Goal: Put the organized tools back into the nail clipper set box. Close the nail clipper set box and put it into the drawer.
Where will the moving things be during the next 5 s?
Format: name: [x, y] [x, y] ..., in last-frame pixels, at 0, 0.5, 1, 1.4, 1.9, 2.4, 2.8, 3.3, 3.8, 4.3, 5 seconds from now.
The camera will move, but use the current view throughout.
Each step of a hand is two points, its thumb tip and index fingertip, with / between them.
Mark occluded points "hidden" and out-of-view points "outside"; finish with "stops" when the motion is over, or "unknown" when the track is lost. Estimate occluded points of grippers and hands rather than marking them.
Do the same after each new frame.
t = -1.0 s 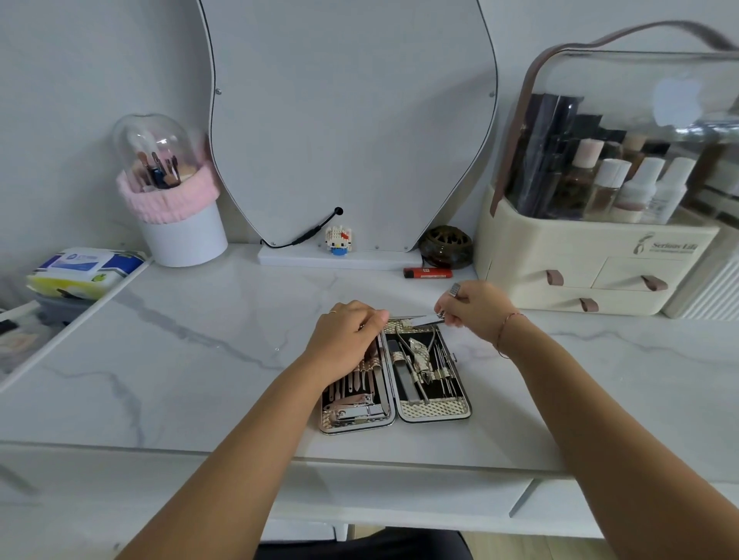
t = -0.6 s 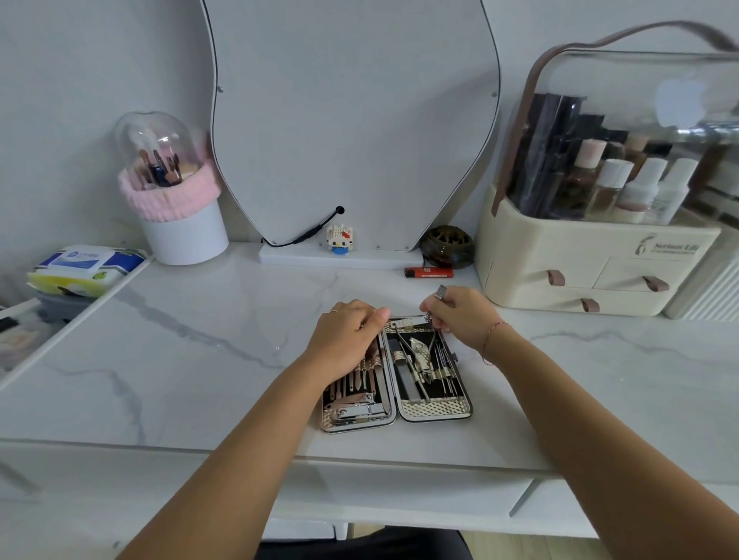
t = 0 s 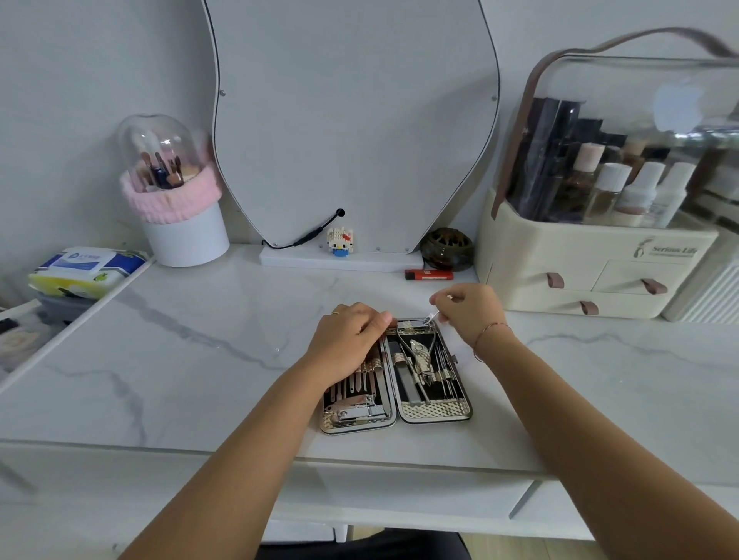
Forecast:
small silver nail clipper: [425, 321] [406, 326] [404, 330] [414, 335] [414, 335] hidden hidden hidden hidden hidden hidden
gold nail clipper set box: [394, 379] [395, 379] [394, 378] [391, 371] [387, 372] [403, 368] [383, 362] [383, 362] [387, 357] [383, 358] [391, 364]
left hand: [387, 310]/[390, 320] [385, 297]/[389, 317] [376, 295]/[388, 308] [286, 312]/[304, 323] [365, 327]/[377, 319] [384, 407]/[397, 368] [369, 398]/[378, 359] [371, 396]/[378, 358] [358, 382]/[349, 335] [363, 394]/[367, 370] [390, 404]/[371, 348]
right hand: [442, 297]/[432, 307] [402, 320]/[403, 313] [403, 324]/[407, 318] [462, 340]/[452, 336] [437, 376]/[431, 377] [430, 402]/[435, 351] [389, 390]/[403, 343] [391, 392]/[401, 343] [416, 379]/[424, 340] [420, 392]/[405, 383] [445, 392]/[450, 365]

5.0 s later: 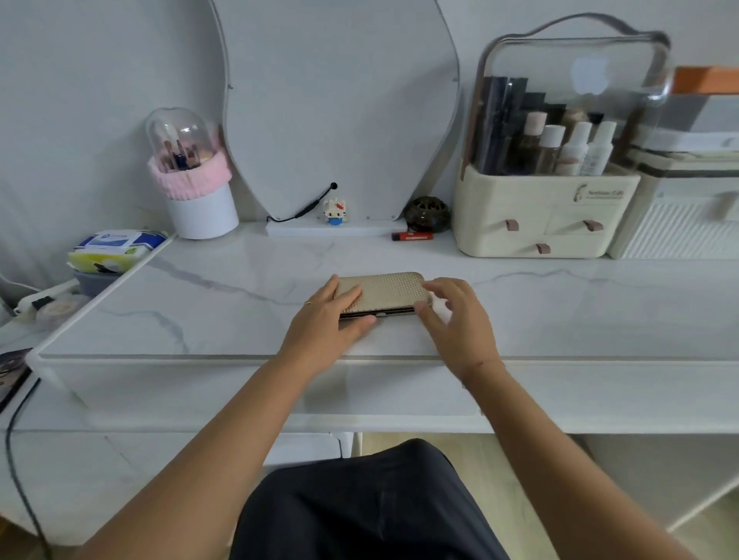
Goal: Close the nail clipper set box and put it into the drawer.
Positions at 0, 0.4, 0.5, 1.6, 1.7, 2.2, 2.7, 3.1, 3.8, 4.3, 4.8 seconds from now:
gold nail clipper set box: [379, 294] [444, 300] [444, 300] [444, 300] [444, 300] [444, 300] [444, 300] [455, 301] outside outside outside
white vanity drawer: [635, 396] [635, 396] [699, 400] outside outside outside outside outside outside outside outside
left hand: [377, 316]/[361, 281] [452, 333]/[430, 285] [451, 332]/[429, 285] [451, 334]/[428, 285] [451, 333]/[428, 285] [450, 333]/[428, 285] [437, 312]/[396, 270] [424, 297]/[417, 307] outside/[716, 356] outside/[695, 374] outside
right hand: [419, 302]/[423, 285] [571, 407]/[567, 408] [575, 400]/[570, 402] [653, 426]/[648, 429] [673, 432]/[658, 438] outside outside [483, 276]/[484, 295] outside outside outside

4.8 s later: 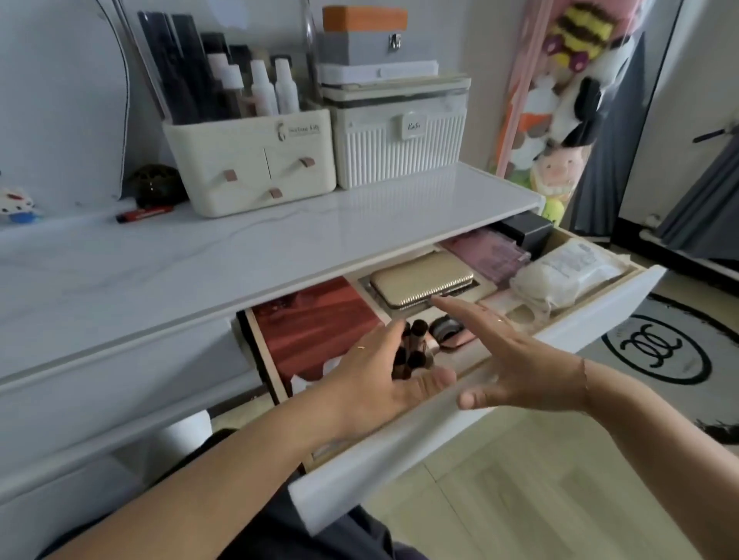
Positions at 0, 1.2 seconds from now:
white vanity drawer: [508, 381] [428, 269]
left hand: [462, 374]/[421, 309] [259, 318]/[271, 284]
right hand: [458, 404]/[430, 295] [354, 283]/[378, 246]

